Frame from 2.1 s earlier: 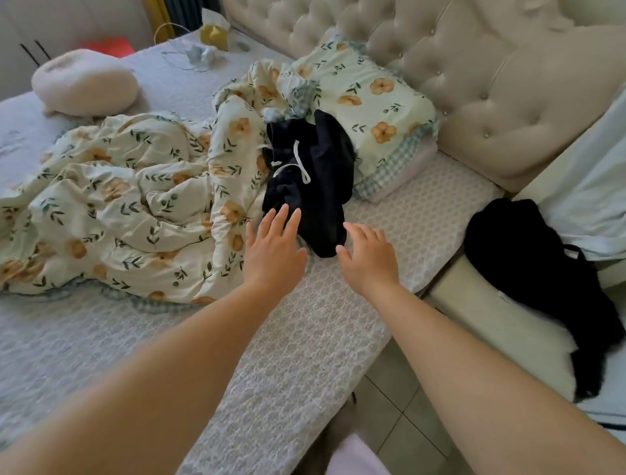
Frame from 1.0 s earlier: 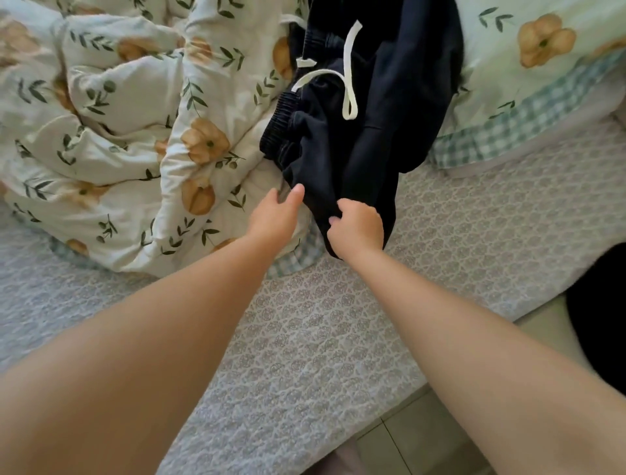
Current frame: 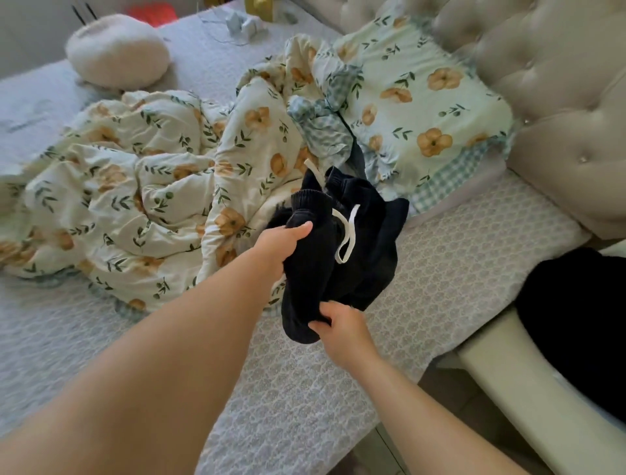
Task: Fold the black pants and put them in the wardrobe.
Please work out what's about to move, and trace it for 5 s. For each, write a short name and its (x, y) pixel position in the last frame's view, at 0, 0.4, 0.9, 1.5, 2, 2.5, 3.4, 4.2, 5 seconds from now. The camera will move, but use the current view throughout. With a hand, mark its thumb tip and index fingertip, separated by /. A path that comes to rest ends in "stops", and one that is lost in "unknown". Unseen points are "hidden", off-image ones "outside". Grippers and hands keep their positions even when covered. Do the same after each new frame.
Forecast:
black pants with white drawstring: (337, 250) (345, 235) (370, 195) (393, 224) (362, 274) (381, 213) (346, 268) (371, 283) (403, 290)
left hand: (314, 227)/(304, 233) (336, 149)/(333, 146) outside outside unknown
right hand: (310, 320)/(309, 319) (357, 266)/(350, 268) (441, 110)/(481, 22) (488, 62)/(537, 46) (417, 181)/(404, 129) (532, 178)/(551, 160) outside (594, 31)/outside outside

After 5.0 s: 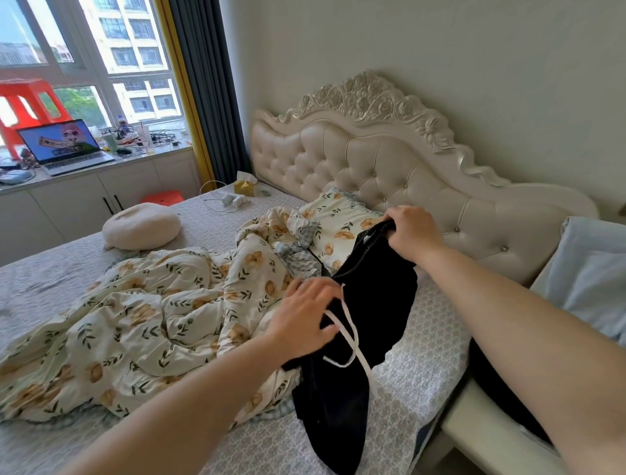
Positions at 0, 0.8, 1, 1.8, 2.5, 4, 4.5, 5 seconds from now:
black pants with white drawstring: (357, 328) (370, 223) (374, 209) (359, 282) (367, 311) (340, 316) (332, 317) (335, 313)
left hand: (341, 324)/(346, 290) (304, 168)/(304, 154) (287, 125)/(271, 115) (337, 206)/(339, 188) (368, 240)/(375, 229) (329, 230)/(320, 229) (319, 230)/(311, 228) (322, 218)/(313, 221)
right hand: (394, 228)/(384, 221) (518, 90)/(513, 80) (512, 75)/(500, 65) (392, 169)/(383, 175) (367, 206)/(367, 182) (397, 227)/(379, 216) (378, 266)/(370, 247) (372, 250)/(390, 245)

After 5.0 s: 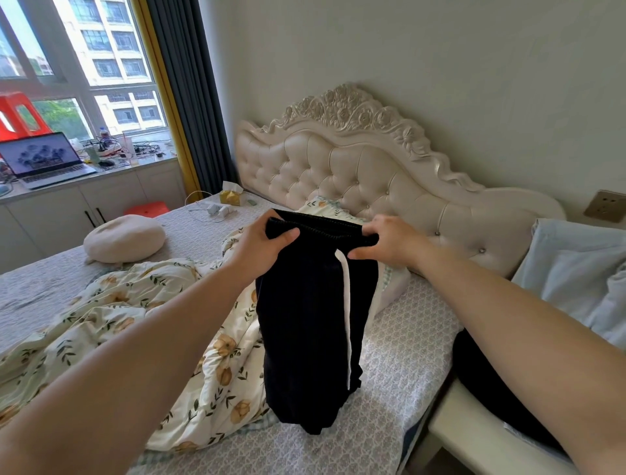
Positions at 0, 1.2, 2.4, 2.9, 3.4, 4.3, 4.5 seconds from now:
black pants with white drawstring: (313, 318) (311, 112) (314, 289) (301, 349) (300, 379) (313, 380) (312, 381)
left hand: (298, 226)/(288, 230) outside (273, 212)/(248, 213) (283, 343)/(268, 346) (266, 444)/(246, 438) (310, 467)/(311, 458) (316, 464)/(312, 461)
right hand: (347, 255)/(365, 251) outside (321, 197)/(332, 187) (337, 353)/(341, 352) (329, 429)/(336, 426) (358, 446)/(376, 441) (350, 469)/(358, 463)

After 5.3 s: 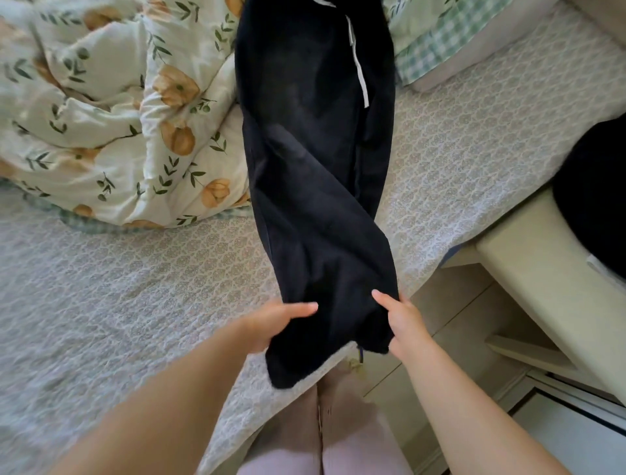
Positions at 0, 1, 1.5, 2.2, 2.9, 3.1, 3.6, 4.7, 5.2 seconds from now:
black pants with white drawstring: (318, 162) (302, 238) (303, 250) (301, 243) (296, 262) (289, 277) (297, 260) (292, 243) hidden
left hand: (319, 306)/(315, 310) (242, 347)/(247, 340) (231, 362)/(225, 357) (243, 363)/(245, 361) (242, 325)/(241, 321) (246, 312)/(244, 293) (244, 355)/(247, 357) (227, 370)/(220, 360) unknown
right hand: (370, 293)/(372, 286) (338, 347)/(336, 354) (318, 379)/(325, 389) (325, 387)/(332, 386) (338, 378)/(335, 377) (335, 363)/(335, 364) (322, 384)/(326, 382) (331, 406)/(350, 407) unknown

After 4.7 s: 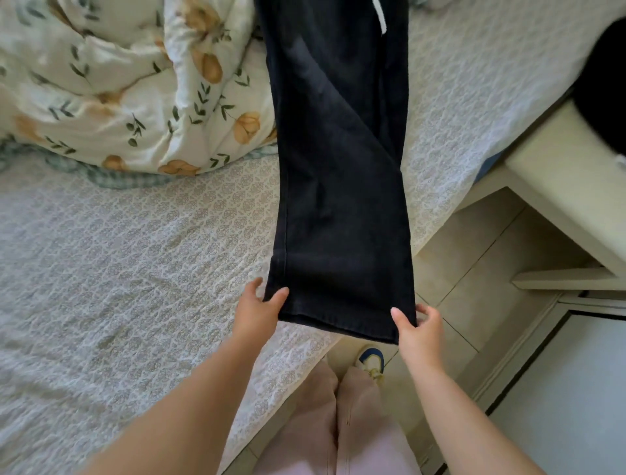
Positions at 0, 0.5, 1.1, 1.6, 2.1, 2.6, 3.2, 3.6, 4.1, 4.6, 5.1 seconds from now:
black pants with white drawstring: (340, 137) hidden (331, 11) (327, 22) (326, 143) (324, 156) (324, 173) (319, 187) (317, 141) (312, 166) (315, 163)

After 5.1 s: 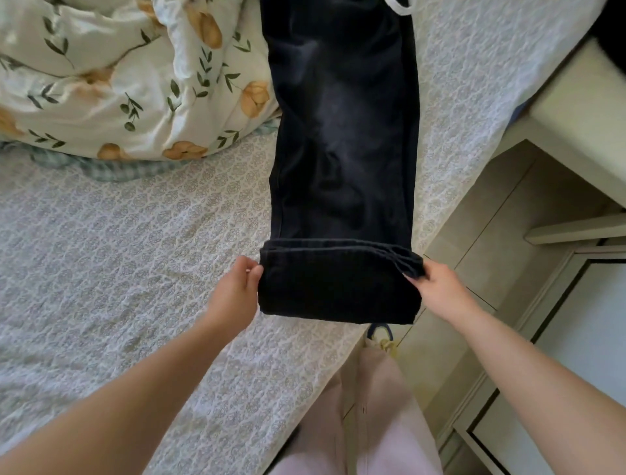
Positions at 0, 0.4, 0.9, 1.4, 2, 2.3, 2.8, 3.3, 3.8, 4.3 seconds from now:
black pants with white drawstring: (342, 142) (343, 146) (345, 145) (343, 142) outside (336, 127) outside (346, 141) (349, 170) (345, 171)
left hand: (256, 262)/(261, 275) (301, 251)/(288, 244) (299, 211)/(278, 199) (296, 251)/(286, 256) outside (256, 209)/(235, 229) unknown
right hand: (402, 269)/(395, 266) (391, 246)/(395, 243) (382, 229)/(397, 217) (384, 248)/(394, 257) outside (403, 212)/(424, 221) unknown

